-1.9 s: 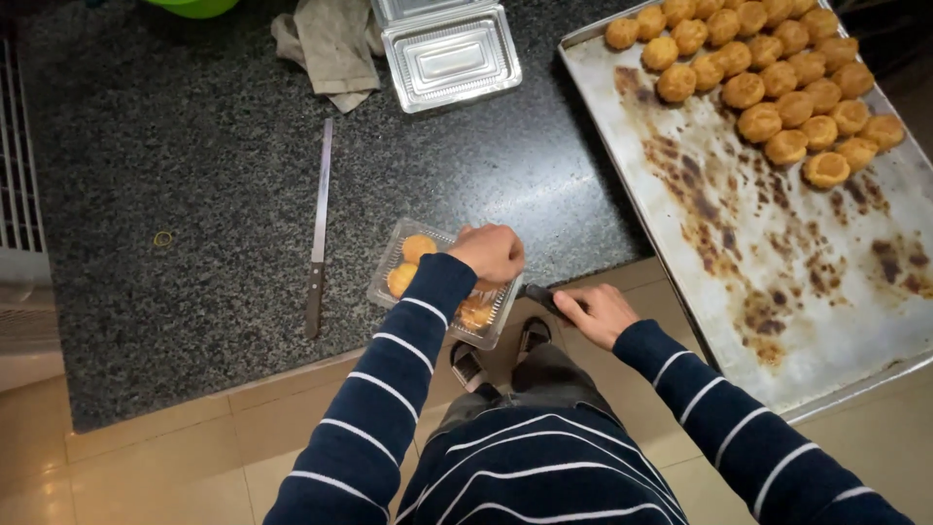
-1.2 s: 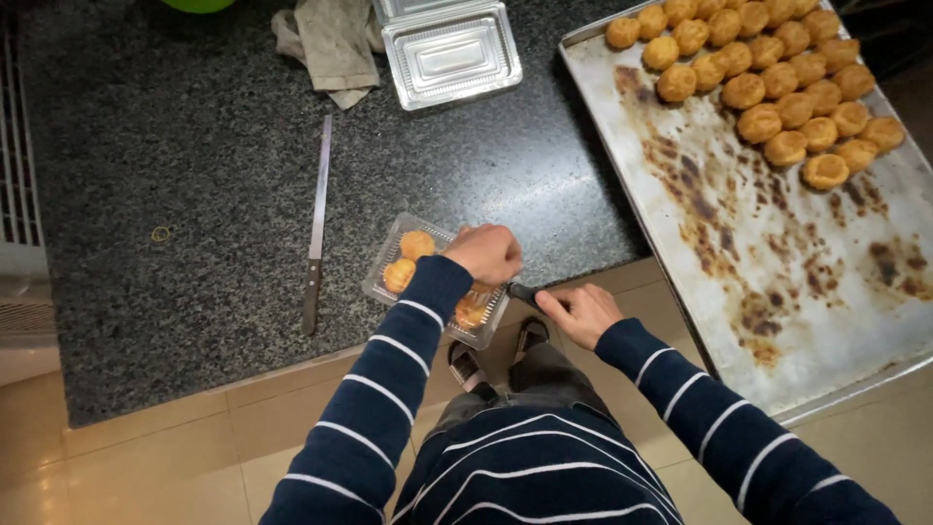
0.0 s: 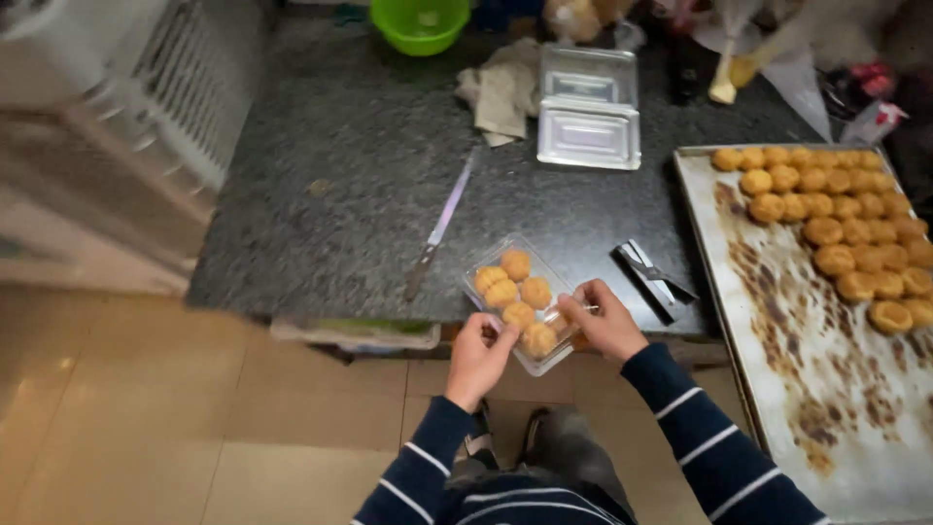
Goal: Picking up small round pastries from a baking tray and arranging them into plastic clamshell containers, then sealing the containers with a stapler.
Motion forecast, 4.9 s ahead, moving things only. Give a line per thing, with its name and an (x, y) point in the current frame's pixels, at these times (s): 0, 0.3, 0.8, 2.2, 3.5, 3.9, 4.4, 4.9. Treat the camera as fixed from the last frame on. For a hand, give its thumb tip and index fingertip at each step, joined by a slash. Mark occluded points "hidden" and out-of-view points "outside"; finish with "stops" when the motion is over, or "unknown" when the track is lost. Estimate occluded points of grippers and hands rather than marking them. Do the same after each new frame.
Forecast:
clear clamshell container packed with pastries: (522, 303) (435, 377) outside hidden hidden hidden hidden hidden
left hand: (513, 327)/(501, 332) (420, 403)/(408, 403) outside unknown
right hand: (554, 298)/(571, 301) (469, 370)/(492, 367) outside unknown

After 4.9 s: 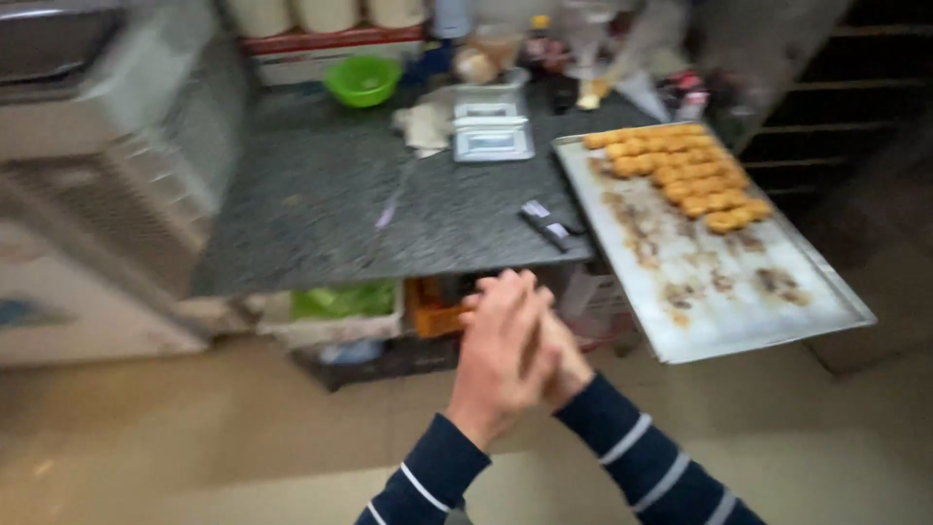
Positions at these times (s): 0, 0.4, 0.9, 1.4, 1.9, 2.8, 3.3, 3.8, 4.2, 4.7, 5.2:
clear plastic clamshell container: hidden hidden hidden hidden hidden (492, 105) (497, 217) (500, 193) stops
round golden pastry: hidden (625, 178) (625, 178) (625, 178) (625, 178) (625, 178) (625, 178) (621, 181) (617, 196) (620, 210) (531, 176)
round golden pastry: hidden (615, 162) (615, 162) (615, 162) (615, 162) (615, 162) (615, 162) (615, 162) (611, 169) (609, 173) (489, 166)
left hand: (552, 347)/(545, 293) (513, 232)/(508, 213) (478, 183)/(475, 176) (497, 180)/(494, 172) (498, 170)/(493, 169) (494, 66)/(493, 71) (493, 244)/(500, 241) (578, 162)/(579, 151) (610, 176)/(617, 159) (609, 175)/(610, 163) (494, 168)/(495, 149)
right hand: (496, 310)/(475, 287) (524, 206)/(509, 201) (529, 240)/(527, 213) (532, 197)/(535, 179) (516, 173)/(518, 170) (481, 177)/(493, 163) (587, 172)/(595, 166) (616, 189)/(632, 176) (606, 193)/(624, 192) (610, 207)/(623, 207) (525, 172)/(535, 166)

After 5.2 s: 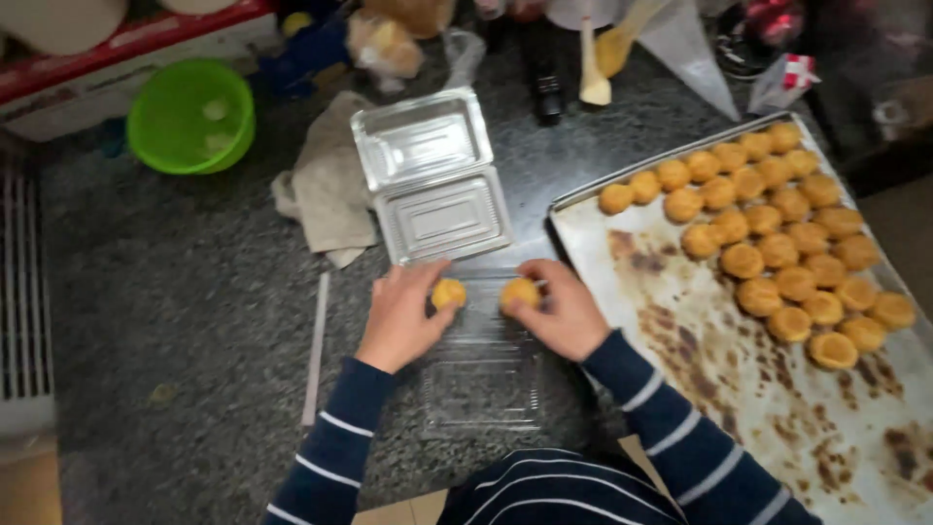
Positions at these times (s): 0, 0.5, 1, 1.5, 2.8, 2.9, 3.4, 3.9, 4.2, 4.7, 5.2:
round golden pastry: (519, 296) (472, 326) stops
round golden pastry: (448, 295) (444, 324) hidden hidden (435, 323) stops
round golden pastry: (701, 241) (701, 241) (699, 238) (551, 294) hidden hidden (524, 310) hidden hidden hidden hidden
round golden pastry: (672, 174) (672, 174) (672, 174) (672, 174) (670, 173) (671, 176) (542, 200) (441, 287) stops
round golden pastry: (684, 204) (684, 204) (684, 204) (684, 204) (670, 233) (667, 242) (622, 246) (475, 283) (470, 289) stops
left hand: (456, 308)/(452, 262) (454, 334)/(451, 306) (489, 336)/(479, 306) (487, 336)/(481, 309) (673, 194)/(672, 160) (675, 194)/(675, 159) (553, 213)/(538, 178) (451, 304)/(435, 274) (451, 307)/(436, 286) (450, 306)/(440, 288) (458, 313)/(449, 303)
right hand: (511, 301)/(523, 268) (490, 322)/(499, 286) (692, 255)/(706, 224) (545, 309)/(556, 267) (654, 243)/(678, 221) (650, 249)/(672, 230) (609, 251)/(630, 241) (464, 294)/(487, 271) (461, 302)/(488, 287) (464, 296)/(488, 284) (481, 305)/(495, 284)

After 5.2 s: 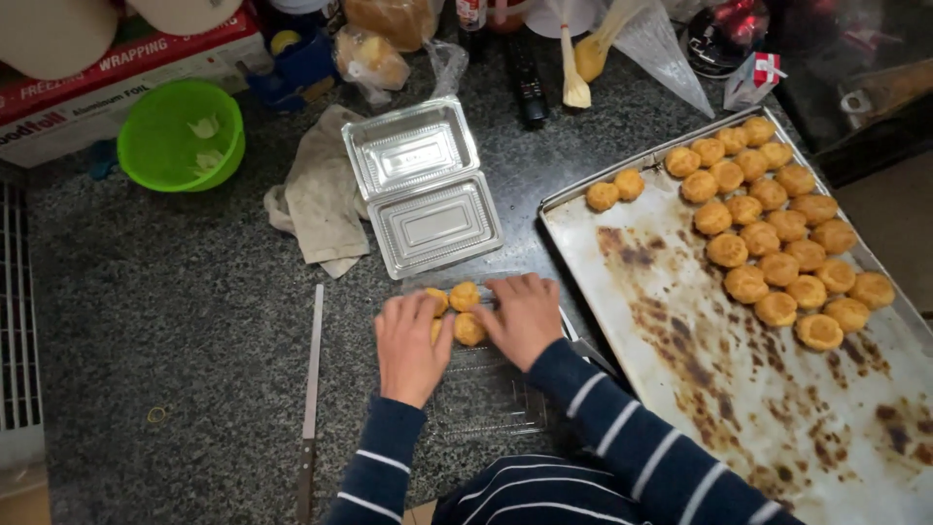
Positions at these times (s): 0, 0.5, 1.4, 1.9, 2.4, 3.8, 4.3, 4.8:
round golden pastry: (601, 195) (601, 195) (601, 195) (601, 195) (592, 207) (559, 247) (555, 251) (547, 268)
round golden pastry: (682, 160) (682, 160) (682, 160) (678, 158) (677, 155) (628, 263) (635, 259) (635, 259)
left hand: (455, 319)/(445, 310) (485, 322)/(463, 312) (480, 298)/(468, 289) (573, 229)/(573, 206) (589, 226)/(596, 198) (564, 268)/(556, 230) (562, 270)/(547, 236) (552, 284)/(544, 255)
right hand: (477, 310)/(490, 289) (500, 326)/(510, 305) (588, 290)/(600, 269) (671, 172)/(678, 146) (668, 175)/(676, 142) (611, 276)/(624, 244) (714, 179)/(722, 146) (852, 273)/(855, 266)

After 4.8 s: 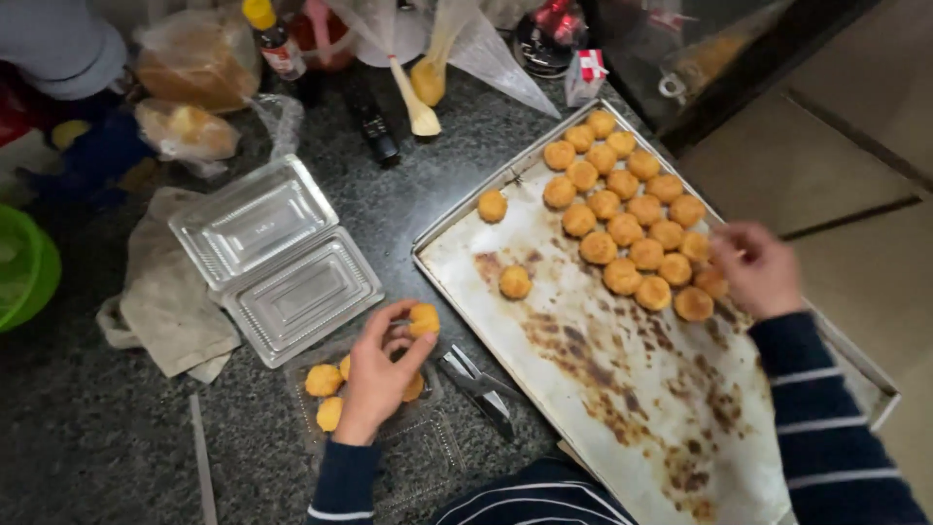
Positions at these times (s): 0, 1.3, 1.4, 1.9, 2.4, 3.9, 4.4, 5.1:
black stapler: (477, 389) (477, 389) (477, 389) (477, 389) (477, 389) (477, 389) (477, 389) (462, 374)
round golden pastry: (423, 319) (255, 334) (279, 331) (324, 326) (355, 326) (377, 341) (382, 345) (380, 351)
round golden pastry: (560, 191) (560, 191) (560, 191) (560, 191) (560, 191) (407, 331) (405, 337) (402, 341)
left hand: (431, 335)/(419, 304) (270, 349)/(241, 321) (290, 345)/(261, 320) (335, 341)/(306, 313) (364, 339)/(338, 313) (377, 359)/(363, 320) (386, 368)/(371, 324) (391, 458)/(384, 446)
right hand: (707, 240)/(709, 232) (568, 221)/(573, 200) (556, 219)/(560, 195) (541, 193)/(542, 165) (565, 206)/(560, 169) (416, 352)/(400, 309) (424, 352)/(407, 326) (465, 375)/(464, 340)

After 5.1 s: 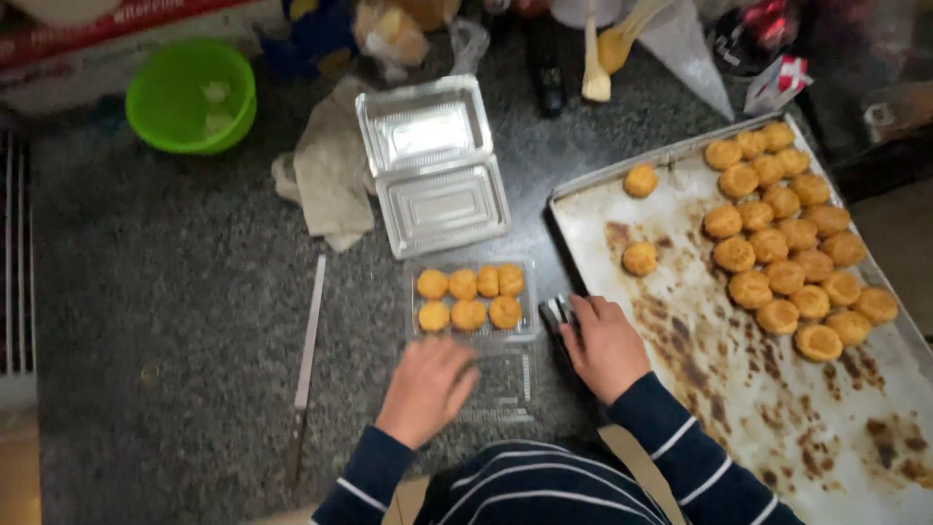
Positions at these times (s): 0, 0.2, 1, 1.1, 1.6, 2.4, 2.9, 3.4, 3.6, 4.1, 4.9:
black stapler: (560, 324) (557, 325) (558, 449) (555, 462) (513, 473) (492, 466) (490, 464) (531, 493) (500, 487) (470, 484) (549, 488)
clear plastic clamshell container: (471, 341) (471, 339) (417, 427) (422, 423) (447, 420) (448, 421) (447, 420) (431, 381) (432, 377) (430, 378) (433, 399)
left hand: (473, 372)/(468, 360) (476, 435)/(481, 418) (411, 420)/(388, 380) (428, 424)/(409, 385) (463, 436)/(459, 392) (461, 436)/(459, 391) (462, 434)/(455, 391) (437, 452)/(429, 440) (447, 450)/(447, 446) (447, 455)/(451, 451) (398, 468)/(404, 476)
right hand: (558, 328)/(566, 297) (551, 360)/(564, 310) (588, 406)/(530, 413) (586, 419)/(528, 428) (527, 454)/(542, 489) (509, 447)/(525, 479) (506, 450)/(522, 475) (543, 463)/(545, 498) (516, 467)/(531, 500) (489, 467)/(506, 500) (559, 458)/(547, 473)

